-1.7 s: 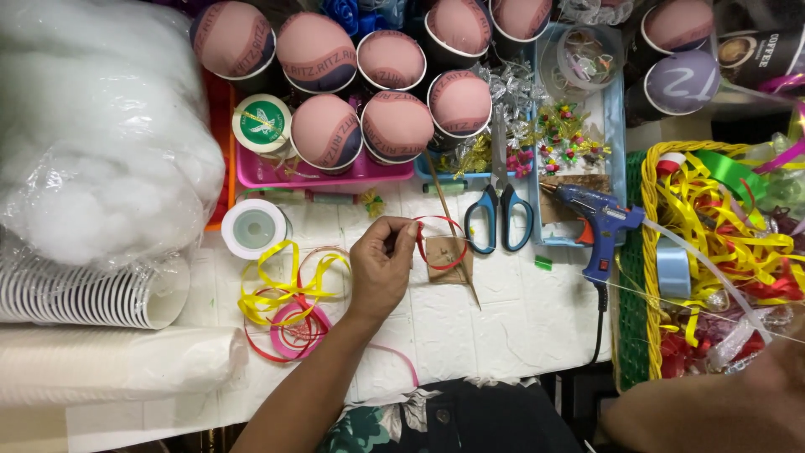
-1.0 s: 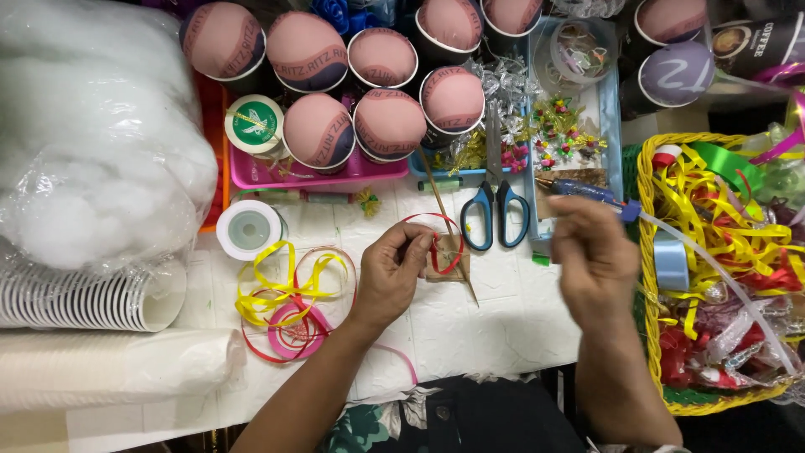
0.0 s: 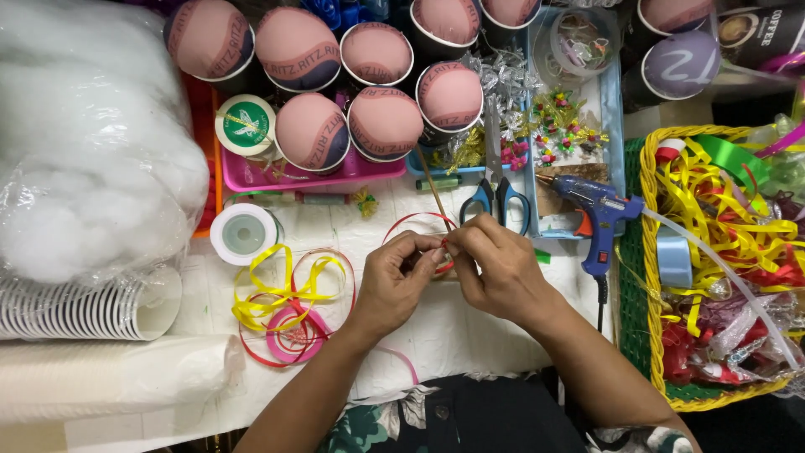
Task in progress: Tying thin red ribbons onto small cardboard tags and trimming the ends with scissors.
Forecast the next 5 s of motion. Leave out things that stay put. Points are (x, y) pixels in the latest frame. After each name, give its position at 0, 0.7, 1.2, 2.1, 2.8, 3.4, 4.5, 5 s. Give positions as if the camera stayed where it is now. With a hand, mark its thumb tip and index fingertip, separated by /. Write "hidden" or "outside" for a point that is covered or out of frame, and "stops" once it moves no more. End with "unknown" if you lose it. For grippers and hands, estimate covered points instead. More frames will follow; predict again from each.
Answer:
thin red ribbon piece: (440, 249) (437, 248) (433, 250) (453, 256) (449, 262) (449, 264) stops
left hand: (443, 248)/(449, 247) (434, 243)/(441, 249) (428, 241)/(434, 244) (445, 250)/(451, 258) (449, 250)/(453, 256) (453, 255)/(455, 255) (457, 263)/(465, 252) (450, 257)/(454, 260)
right hand: (456, 241)/(449, 250) (454, 247)/(438, 246) (453, 255)/(454, 261) (500, 255)/(496, 271) (459, 253)/(450, 246) (457, 253)/(451, 255) (464, 250)/(461, 252) (475, 247)/(453, 224)

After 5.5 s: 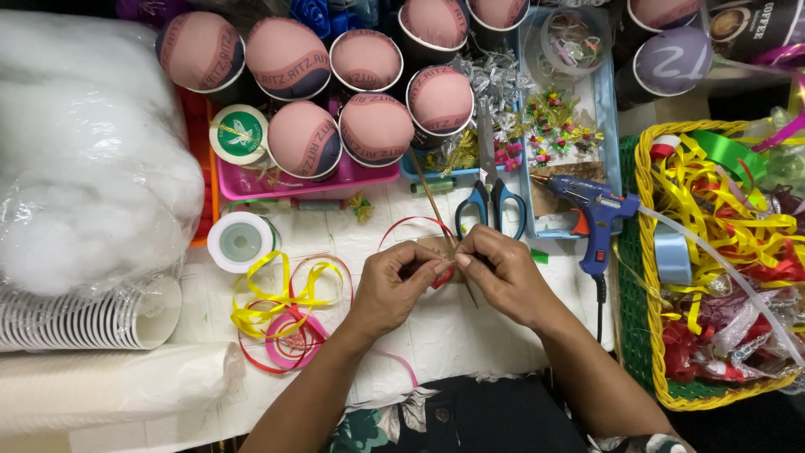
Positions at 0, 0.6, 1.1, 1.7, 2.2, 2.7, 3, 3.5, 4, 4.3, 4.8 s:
thin red ribbon piece: (444, 269) (447, 266) (445, 265) (440, 262) (443, 264) (445, 271) (442, 265) (439, 264) (436, 251) (432, 257) (433, 261)
right hand: (456, 254)/(458, 265) (459, 247)/(455, 265) (453, 260)/(455, 265) (452, 255)/(445, 256) (448, 261)/(444, 256) (453, 257)/(448, 263) (446, 253)/(442, 260) (445, 261)/(440, 265) (442, 252)/(435, 258) (446, 248)/(428, 243) (446, 253)/(436, 250)

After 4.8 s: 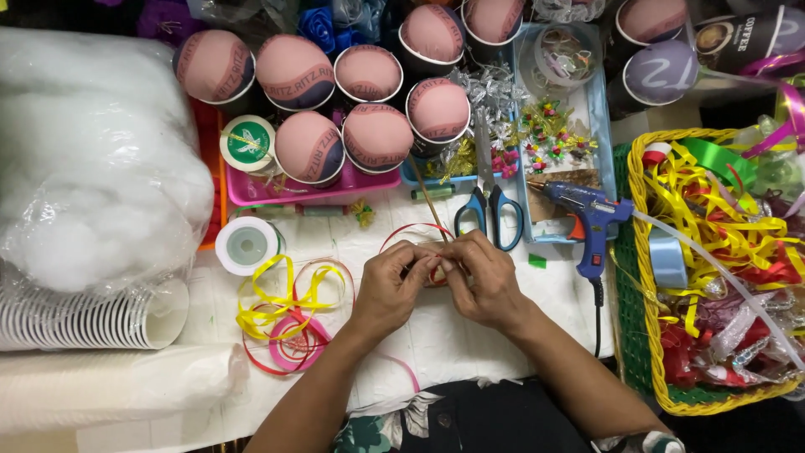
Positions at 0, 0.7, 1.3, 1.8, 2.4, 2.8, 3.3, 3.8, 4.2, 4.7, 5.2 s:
thin red ribbon piece: (433, 264) (426, 227) (427, 226) (442, 268) (438, 261) (434, 263) (435, 271) (433, 264) (454, 221) (463, 188) (468, 181)
sewing needle with thread: hidden hidden hidden hidden hidden hidden (446, 253) (460, 231) (483, 196) (496, 163) (507, 134)
left hand: (441, 253)/(441, 263) (439, 263)/(441, 261) (437, 263)/(441, 262) (436, 266)/(444, 264) (426, 254)/(433, 256) (422, 253)/(427, 257) (423, 252)/(430, 259) (422, 246)/(431, 252) (437, 191)/(464, 201) (454, 167)/(465, 175) (463, 168)/(472, 174)
right hand: (446, 256)/(436, 254) (448, 255)/(443, 254) (447, 258)/(442, 256) (445, 261)/(443, 267) (459, 256)/(435, 229) (439, 255)/(436, 264) (462, 247)/(453, 258) (492, 235)/(464, 242) (534, 190)/(493, 234) (490, 165)/(474, 166) (544, 144)/(509, 148)

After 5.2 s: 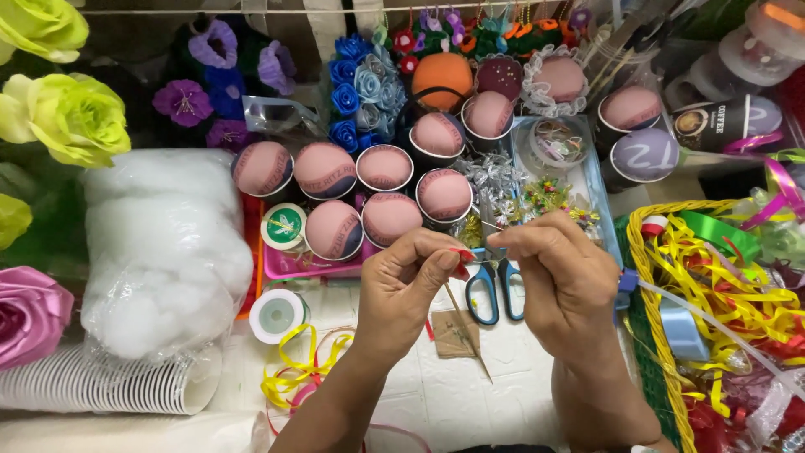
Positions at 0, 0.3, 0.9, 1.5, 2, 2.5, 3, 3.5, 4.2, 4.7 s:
thin red ribbon piece: (460, 263) (469, 265) (463, 263) (464, 267) (464, 265) (465, 268) (461, 264) (446, 265) (443, 263) (435, 275)
sewing needle with thread: (488, 226) (486, 234) (469, 240) hidden hidden hidden hidden (468, 250) (463, 254) (459, 265)
left hand: (455, 253)/(464, 257) (469, 264)/(473, 261) (463, 263)/(468, 264) (467, 268)/(467, 262) (463, 262)/(471, 264) (459, 266)/(467, 278) (460, 261)/(469, 263) (439, 251)/(447, 254) (436, 245)/(443, 265) (423, 259)/(440, 271)
right hand: (520, 233)/(489, 238) (485, 261)/(478, 256) (478, 260)/(465, 268) (479, 260)/(474, 263) (477, 259)/(470, 257) (474, 256)/(465, 260) (476, 254)/(472, 258) (496, 243)/(474, 230) (493, 272)/(471, 272) (483, 269)/(465, 274)

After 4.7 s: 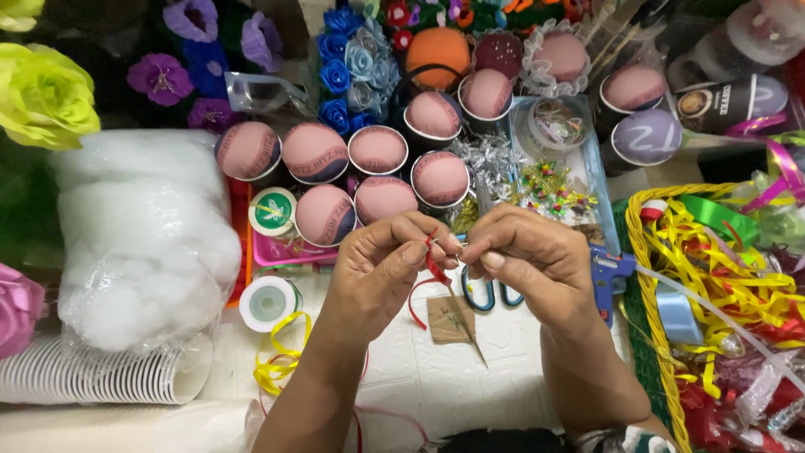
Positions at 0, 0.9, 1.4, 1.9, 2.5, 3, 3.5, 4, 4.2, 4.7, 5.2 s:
thin red ribbon piece: (434, 263) (450, 268) (446, 261) (448, 265) (456, 269) (457, 270) (457, 267) (455, 268) (454, 268) (456, 270) (461, 276)
blue and black scissors: (489, 250) (491, 247) (528, 273) (522, 303) (506, 300) stops
left hand: (421, 246)/(438, 258) (442, 259)/(446, 273) (438, 257)/(445, 262) (439, 262)/(449, 262) (448, 270)/(448, 272) (448, 271)/(448, 275) (446, 270)/(447, 274) (443, 268)/(446, 275) (443, 268)/(446, 273) (445, 268)/(448, 273) (451, 274)/(454, 281)
right hand: (484, 257)/(464, 262) (479, 282)/(493, 238) (540, 310)/(541, 273) (523, 347)/(500, 315) (507, 341)/(513, 322) (506, 335)/(528, 324) (507, 327)/(531, 315) (500, 331)/(527, 320) (501, 331)/(532, 324) (502, 328)/(524, 312) (507, 330)/(527, 310)

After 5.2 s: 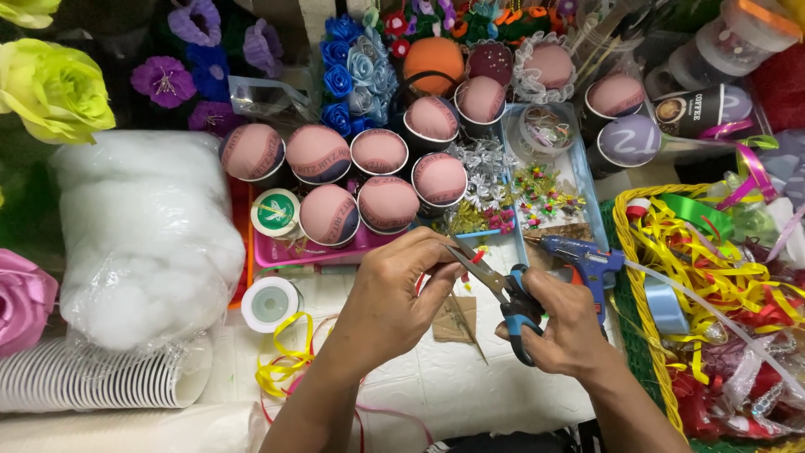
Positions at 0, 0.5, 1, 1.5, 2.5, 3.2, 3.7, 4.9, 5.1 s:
thin red ribbon piece: (469, 266) (469, 269) (471, 268) (471, 268) (467, 265) (456, 252) (431, 237) stops
blue and black scissors: (507, 292) (507, 294) (504, 294) (507, 291) (504, 258) stops
sewing needle with thread: hidden hidden hidden hidden hidden hidden hidden (557, 204) (611, 197)
left hand: (460, 263)/(462, 271) (463, 265)/(466, 269) (467, 265)/(470, 267) (471, 261)/(478, 261) (462, 256)/(473, 258) (450, 245)/(461, 239) (425, 225)/(436, 219) (408, 224)/(421, 223) (413, 227)/(423, 224)
right hand: (509, 323)/(526, 304) (498, 325)/(536, 320) (493, 326)/(525, 311) (496, 322)/(533, 320) (519, 281)/(524, 272) (479, 260)/(460, 228) (439, 240)/(426, 210) (613, 161)/(604, 173) (696, 150)/(696, 153)

